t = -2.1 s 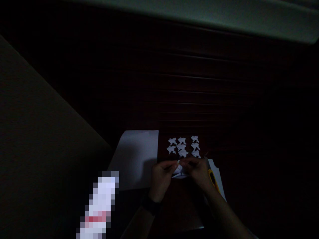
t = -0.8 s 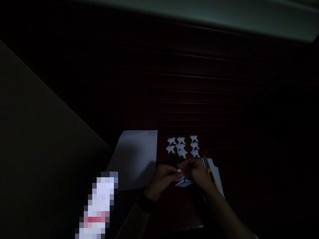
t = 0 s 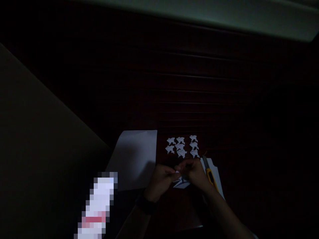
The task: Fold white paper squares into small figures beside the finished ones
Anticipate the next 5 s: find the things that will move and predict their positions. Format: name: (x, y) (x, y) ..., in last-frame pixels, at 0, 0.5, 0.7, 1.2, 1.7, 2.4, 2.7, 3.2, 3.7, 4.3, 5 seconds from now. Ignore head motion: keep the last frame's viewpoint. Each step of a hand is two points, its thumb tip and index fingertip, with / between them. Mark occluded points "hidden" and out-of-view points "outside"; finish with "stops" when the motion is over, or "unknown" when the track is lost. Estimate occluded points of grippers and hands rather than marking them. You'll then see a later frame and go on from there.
white paper square with partial origami folds: (181, 181) (180, 182) (180, 182) (177, 170) (175, 169) (173, 162) (171, 161) (171, 161) (170, 160) (170, 160) (170, 163)
left hand: (180, 174)/(179, 181) (181, 179)/(176, 182) (180, 179)/(177, 181) (174, 167)/(171, 172) (174, 163)/(174, 167) (172, 161)/(172, 159) (169, 160)/(170, 158) (169, 160)/(166, 153) (168, 159)/(164, 152) (169, 160)/(163, 152) (170, 158)/(170, 157)
right hand: (178, 167)/(179, 171) (177, 170)/(178, 173) (176, 169)/(177, 173) (191, 154)/(183, 151) (178, 169)/(178, 156) (179, 166)/(181, 155) (178, 169)/(176, 159) (175, 170)/(174, 160) (175, 170)/(174, 159) (175, 168)/(174, 159) (176, 167)/(174, 165)

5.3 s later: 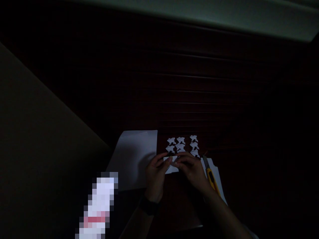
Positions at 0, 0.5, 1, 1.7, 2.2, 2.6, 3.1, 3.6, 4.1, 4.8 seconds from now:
white paper square with partial origami folds: (171, 165) (172, 167) (176, 166) (176, 167) (177, 171) (176, 175) (179, 172) (180, 175) (180, 178) (180, 178)
left hand: (171, 160)/(168, 153) (171, 162)/(170, 158) (175, 163)/(173, 156) (178, 165)/(179, 157) (178, 165)/(179, 162) (174, 163)/(177, 164) (177, 165)/(181, 164) (177, 166)/(182, 166) (177, 168)/(179, 175) (178, 169)/(179, 176)
right hand: (177, 164)/(176, 164) (175, 171)/(175, 170) (179, 162)/(180, 160) (180, 163)/(181, 162) (180, 166)/(182, 164) (177, 169)/(179, 165) (181, 166)/(180, 166) (182, 168)/(182, 168) (180, 172)/(180, 170) (179, 174)/(178, 173)

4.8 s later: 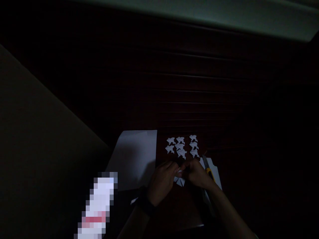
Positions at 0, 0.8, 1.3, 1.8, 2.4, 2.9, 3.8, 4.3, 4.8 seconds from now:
white paper square with partial origami folds: (180, 178) (178, 177) (178, 178) (174, 166) (174, 162) (176, 163) stops
left hand: (177, 169)/(179, 175) (177, 170)/(178, 175) (176, 169)/(177, 175) (169, 159)/(170, 164) (167, 158)/(169, 160) (170, 160)/(172, 163) (175, 163)/(175, 168) (174, 162)/(176, 166) (173, 160)/(176, 164)
right hand: (179, 174)/(178, 173) (178, 172)/(179, 176) (178, 172)/(178, 176) (179, 166)/(179, 149) (175, 174)/(172, 161) (175, 171)/(173, 164) (176, 179)/(175, 174) (176, 172)/(175, 169) (177, 165)/(178, 165)

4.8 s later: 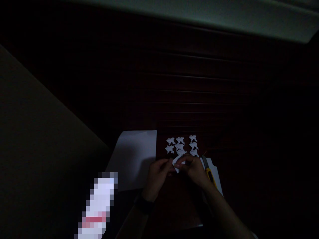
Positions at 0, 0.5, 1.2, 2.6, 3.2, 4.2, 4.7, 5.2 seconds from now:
white paper square with partial origami folds: (177, 163) (179, 163) (178, 165) (180, 165) (181, 167) (181, 178) (183, 204) (183, 221)
left hand: (173, 160)/(176, 164) (174, 162)/(177, 164) (173, 160)/(176, 163) (173, 163)/(176, 167) (174, 164)/(177, 169) (174, 175)/(175, 180) (176, 201)/(177, 206) (181, 222)/(180, 209)
right hand: (177, 164)/(178, 165) (178, 164)/(178, 165) (176, 166)/(175, 158) (177, 170)/(177, 153) (178, 170)/(176, 158) (178, 180)/(176, 169) (180, 209)/(176, 188) (187, 214)/(182, 200)

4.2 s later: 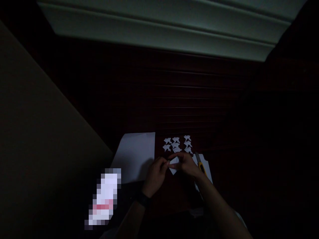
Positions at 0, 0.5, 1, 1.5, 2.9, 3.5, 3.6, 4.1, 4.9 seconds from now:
white paper square with partial origami folds: (174, 165) (175, 181) (176, 195) (170, 204) (168, 205) (170, 208) (170, 208) (170, 213) (167, 201)
left hand: (168, 162)/(170, 166) (170, 178)/(171, 184) (173, 194)/(174, 188) (169, 198)/(169, 191) (173, 203)/(172, 193) (173, 206)/(170, 193) (172, 207)/(168, 191) (174, 209)/(165, 201) (166, 199)/(163, 191)
right hand: (172, 166)/(170, 158) (173, 184)/(170, 172) (178, 189)/(175, 182) (175, 198)/(174, 192) (178, 197)/(175, 196) (175, 200)/(173, 193) (174, 201)/(172, 193) (175, 202)/(173, 202) (168, 213)/(169, 194)

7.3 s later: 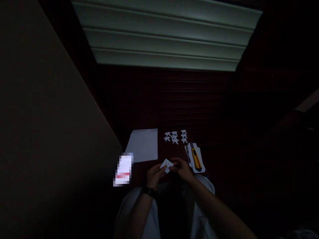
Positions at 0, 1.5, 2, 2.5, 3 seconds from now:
left hand: (166, 167)/(165, 164) (163, 167)/(164, 166) (168, 173)/(167, 166) (169, 173)/(168, 169) (168, 174)/(168, 170)
right hand: (171, 168)/(171, 160) (170, 172)/(168, 166) (172, 171)/(170, 167) (172, 171)/(170, 168) (171, 172)/(170, 169)

